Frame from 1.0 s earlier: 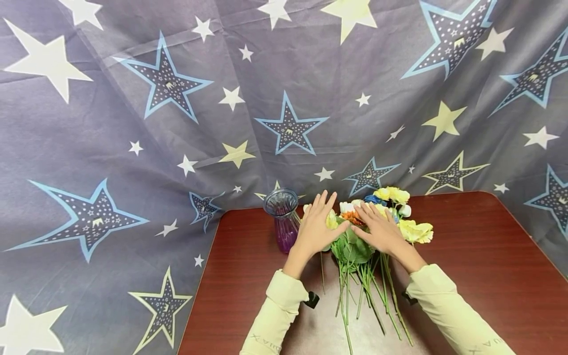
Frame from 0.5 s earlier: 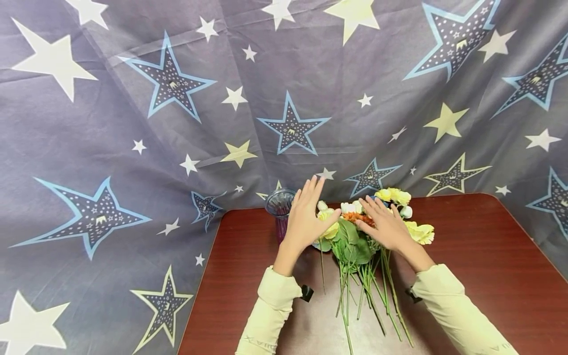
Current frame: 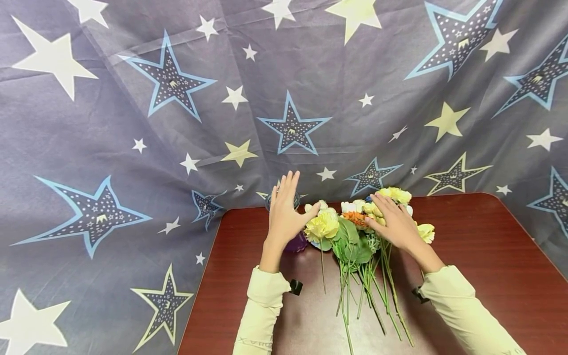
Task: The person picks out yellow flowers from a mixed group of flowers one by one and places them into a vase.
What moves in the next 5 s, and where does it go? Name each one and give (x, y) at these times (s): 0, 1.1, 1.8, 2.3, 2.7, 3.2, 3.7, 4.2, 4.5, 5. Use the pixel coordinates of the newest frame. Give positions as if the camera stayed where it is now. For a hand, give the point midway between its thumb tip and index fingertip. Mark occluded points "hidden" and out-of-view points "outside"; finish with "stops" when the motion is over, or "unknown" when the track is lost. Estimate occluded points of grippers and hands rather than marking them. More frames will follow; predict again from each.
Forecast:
left hand: (302, 187) (271, 203) (277, 211) (282, 215) (281, 217) stops
right hand: (360, 205) (389, 227) (386, 254) (383, 264) (382, 267) stops

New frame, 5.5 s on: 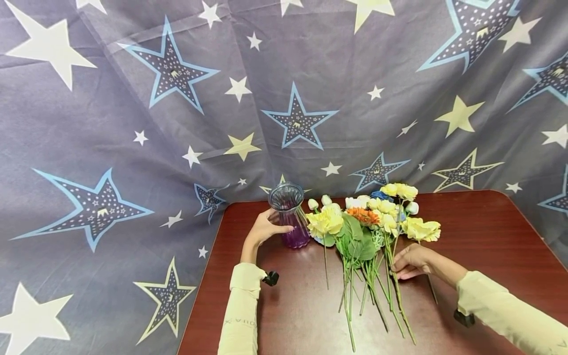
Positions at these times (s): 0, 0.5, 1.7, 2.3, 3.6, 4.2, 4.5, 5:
yellow rose spray with several blooms: (393, 226) (393, 225) (392, 224) (392, 217) (394, 199) (402, 186) (403, 176) (403, 164)
right hand: (383, 266) (383, 267) (382, 267) (383, 265) (384, 249) (389, 237) (391, 226) (386, 216)

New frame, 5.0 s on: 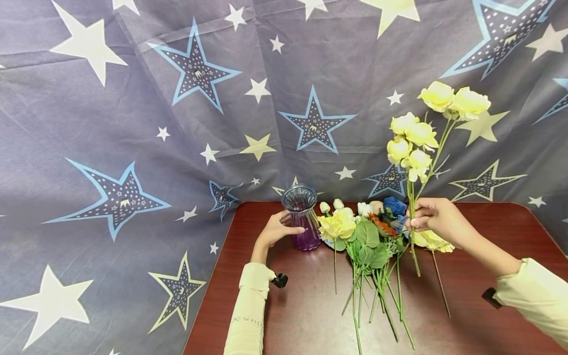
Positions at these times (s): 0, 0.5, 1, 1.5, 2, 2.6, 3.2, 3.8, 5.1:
yellow rose spray with several blooms: (421, 171) (430, 148) (431, 121) (421, 95) (415, 79) (386, 95) (368, 112) (343, 127) (323, 147)
right hand: (402, 222) (397, 200) (382, 175) (357, 155) (341, 141) (322, 147) (313, 159) (301, 172) (294, 186)

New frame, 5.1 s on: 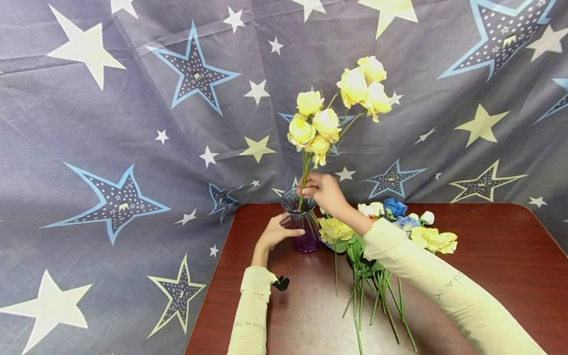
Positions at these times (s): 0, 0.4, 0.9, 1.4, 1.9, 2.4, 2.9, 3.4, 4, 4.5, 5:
yellow rose spray with several blooms: (322, 148) (318, 152) (313, 156) (302, 160) (306, 156) (304, 158) (294, 162) (285, 168) (284, 172) (292, 169) (296, 167)
right hand: (293, 188) (291, 191) (289, 194) (289, 198) (291, 197) (291, 198) (290, 201) (287, 201) (291, 204) (289, 202) (288, 200)

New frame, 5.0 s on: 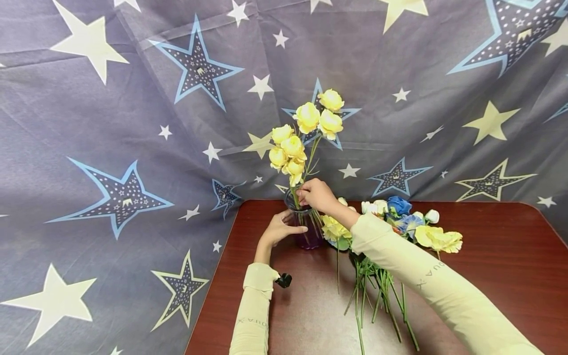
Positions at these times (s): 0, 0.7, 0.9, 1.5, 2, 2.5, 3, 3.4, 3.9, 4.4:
yellow rose spray with several blooms: (299, 164) (293, 169) (293, 169) (292, 173) (290, 172) (290, 172) (295, 169) stops
right hand: (291, 197) (290, 197) (291, 197) (291, 196) (291, 194) (292, 193) (294, 197) (299, 192) (311, 183) (323, 197)

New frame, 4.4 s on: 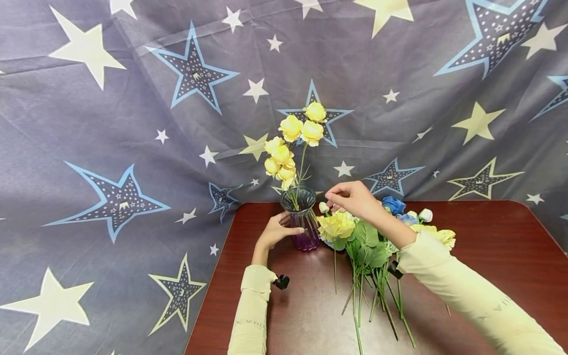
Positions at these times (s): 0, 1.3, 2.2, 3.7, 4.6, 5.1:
right hand: (318, 197) (331, 248) (331, 256) (326, 257) stops

